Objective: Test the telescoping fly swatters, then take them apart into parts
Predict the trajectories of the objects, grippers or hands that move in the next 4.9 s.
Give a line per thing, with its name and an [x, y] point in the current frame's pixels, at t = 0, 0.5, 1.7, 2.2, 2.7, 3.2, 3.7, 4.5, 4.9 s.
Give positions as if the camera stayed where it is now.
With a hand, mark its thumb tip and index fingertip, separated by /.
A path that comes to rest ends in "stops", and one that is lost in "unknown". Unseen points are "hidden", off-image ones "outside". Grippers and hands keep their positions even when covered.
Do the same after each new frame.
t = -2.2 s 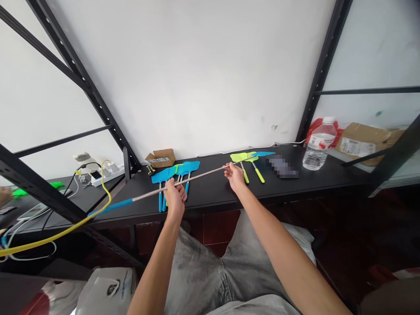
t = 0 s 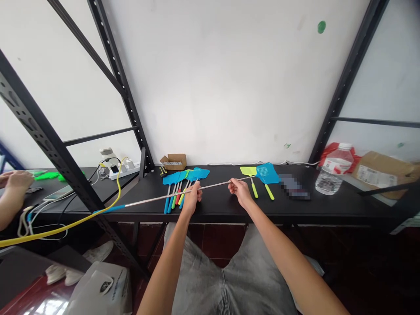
blue telescoping fly swatter: [194, 189] [209, 186] [219, 185] [222, 187] [212, 185] [200, 187] [193, 190] [217, 185] [207, 186]
left hand: [200, 182]/[199, 192] [200, 183]/[198, 192] [207, 183]/[203, 198] [213, 189]/[207, 202] [195, 184]/[193, 195] [195, 183]/[193, 193] [195, 183]/[192, 193] [187, 181]/[188, 195] [188, 184]/[187, 195]
right hand: [232, 179]/[230, 182] [231, 179]/[230, 182] [236, 177]/[233, 181] [241, 175]/[238, 180] [244, 174]/[241, 179] [238, 175]/[234, 179] [241, 174]/[235, 177] [295, 166]/[288, 170] [284, 167]/[275, 167]

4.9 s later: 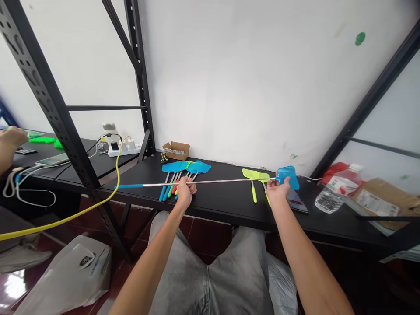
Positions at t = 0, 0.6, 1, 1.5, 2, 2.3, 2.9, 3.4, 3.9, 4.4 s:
blue telescoping fly swatter: [208, 181] [202, 181] [199, 180] [200, 182] [203, 184] [204, 184] [208, 184] [210, 185] stops
left hand: [189, 175]/[186, 186] [191, 176]/[187, 186] [191, 177]/[187, 186] [190, 176]/[187, 186] [191, 177]/[187, 186] [193, 176]/[188, 186] [197, 176]/[193, 187] [206, 177]/[203, 189] [218, 180]/[215, 191] [220, 179]/[217, 193]
right hand: [289, 177]/[279, 175] [274, 174]/[267, 175] [264, 172]/[257, 173] [263, 178]/[255, 180] [260, 183]/[254, 185] [260, 183]/[255, 185] [265, 184]/[257, 185] [266, 184]/[258, 185] [264, 184]/[257, 184] [257, 182]/[247, 183]

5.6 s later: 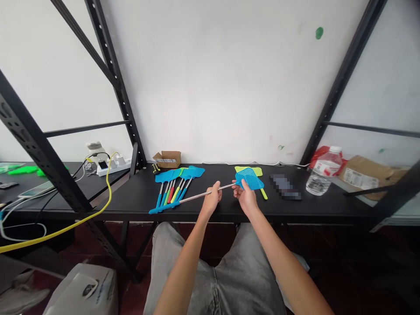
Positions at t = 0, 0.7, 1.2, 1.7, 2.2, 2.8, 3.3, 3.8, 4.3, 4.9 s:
blue telescoping fly swatter: [208, 193] [225, 187] [224, 187] [223, 188] [234, 186] [232, 186] [232, 185] [232, 185] [244, 185] [235, 179]
right hand: [243, 179]/[236, 181] [264, 180]/[250, 184] [254, 179]/[245, 184] [240, 179]/[232, 187] [255, 179]/[245, 183] [249, 178]/[238, 184] [244, 179]/[233, 184] [243, 179]/[232, 182] [249, 178]/[241, 181] [231, 185]/[229, 187]

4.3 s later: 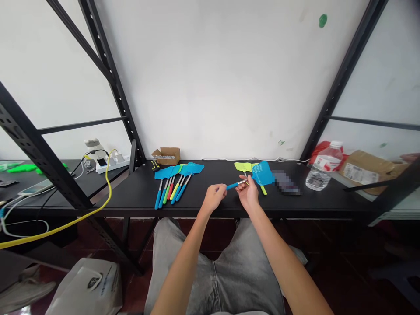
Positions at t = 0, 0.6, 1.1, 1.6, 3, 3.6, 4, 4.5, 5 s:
blue telescoping fly swatter: [243, 181] [235, 175] [233, 175] [232, 177] [234, 177] stops
left hand: [225, 186]/[224, 196] [229, 187]/[227, 195] [229, 190]/[226, 200] [229, 189]/[225, 200] [229, 190]/[223, 199] [229, 189]/[223, 199] [229, 190]/[224, 199] [229, 190]/[224, 200] [207, 186]/[207, 185]
right hand: [248, 174]/[240, 176] [230, 181]/[228, 183] [233, 180]/[231, 183] [231, 182]/[232, 178] [226, 185]/[229, 182] stops

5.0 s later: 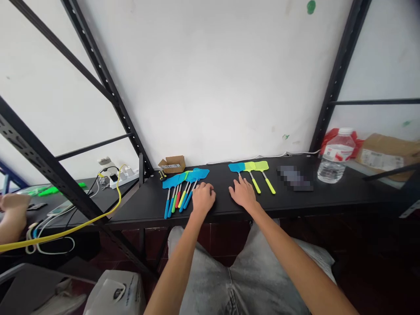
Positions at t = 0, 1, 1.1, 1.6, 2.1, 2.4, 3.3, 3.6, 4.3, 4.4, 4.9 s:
blue telescoping fly swatter: [194, 186] [219, 178] [223, 181] [231, 191] [232, 194] [232, 193] [231, 193] [231, 190] [213, 201] stops
left hand: [213, 191]/[213, 190] [217, 182]/[220, 187] [221, 184]/[224, 191] [233, 191]/[231, 203] [235, 193]/[232, 202] [234, 192]/[232, 202] [232, 195]/[226, 206] [230, 195]/[228, 205] [218, 183]/[220, 196] stops
right hand: [231, 187]/[235, 181] [233, 181]/[231, 172] [232, 181]/[229, 174] [235, 178]/[230, 182] [233, 181]/[232, 187] [234, 178]/[233, 183] [240, 174]/[238, 178] [243, 171]/[237, 176] [218, 174]/[215, 182] [219, 171]/[216, 179] [213, 175]/[214, 181]

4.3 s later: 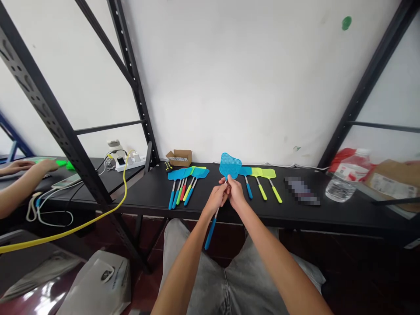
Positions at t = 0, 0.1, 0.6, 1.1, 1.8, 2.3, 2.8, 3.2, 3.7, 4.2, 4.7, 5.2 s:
blue telescoping fly swatter: [220, 199] [220, 199] [218, 201] [220, 198] [231, 184] [225, 186] [227, 186] [234, 182] [236, 186] [230, 185] [229, 192] [235, 202]
left hand: [227, 183]/[227, 196] [227, 183]/[228, 195] [224, 183]/[225, 196] [225, 182]/[225, 194] [232, 186]/[231, 198] [226, 184]/[226, 196] [229, 184]/[230, 196] [232, 185]/[231, 199] [234, 194]/[234, 208] [230, 194]/[232, 207] [230, 204]/[235, 217] [238, 226]/[243, 242]
right hand: [229, 173]/[223, 181] [230, 171]/[225, 179] [224, 174]/[223, 180] [224, 176]/[222, 182] [241, 158]/[240, 163] [222, 178]/[222, 185] [227, 173]/[228, 179] [238, 160]/[239, 166] [240, 154]/[240, 161] [228, 177]/[227, 183] [228, 177]/[227, 184] [235, 164]/[233, 173]

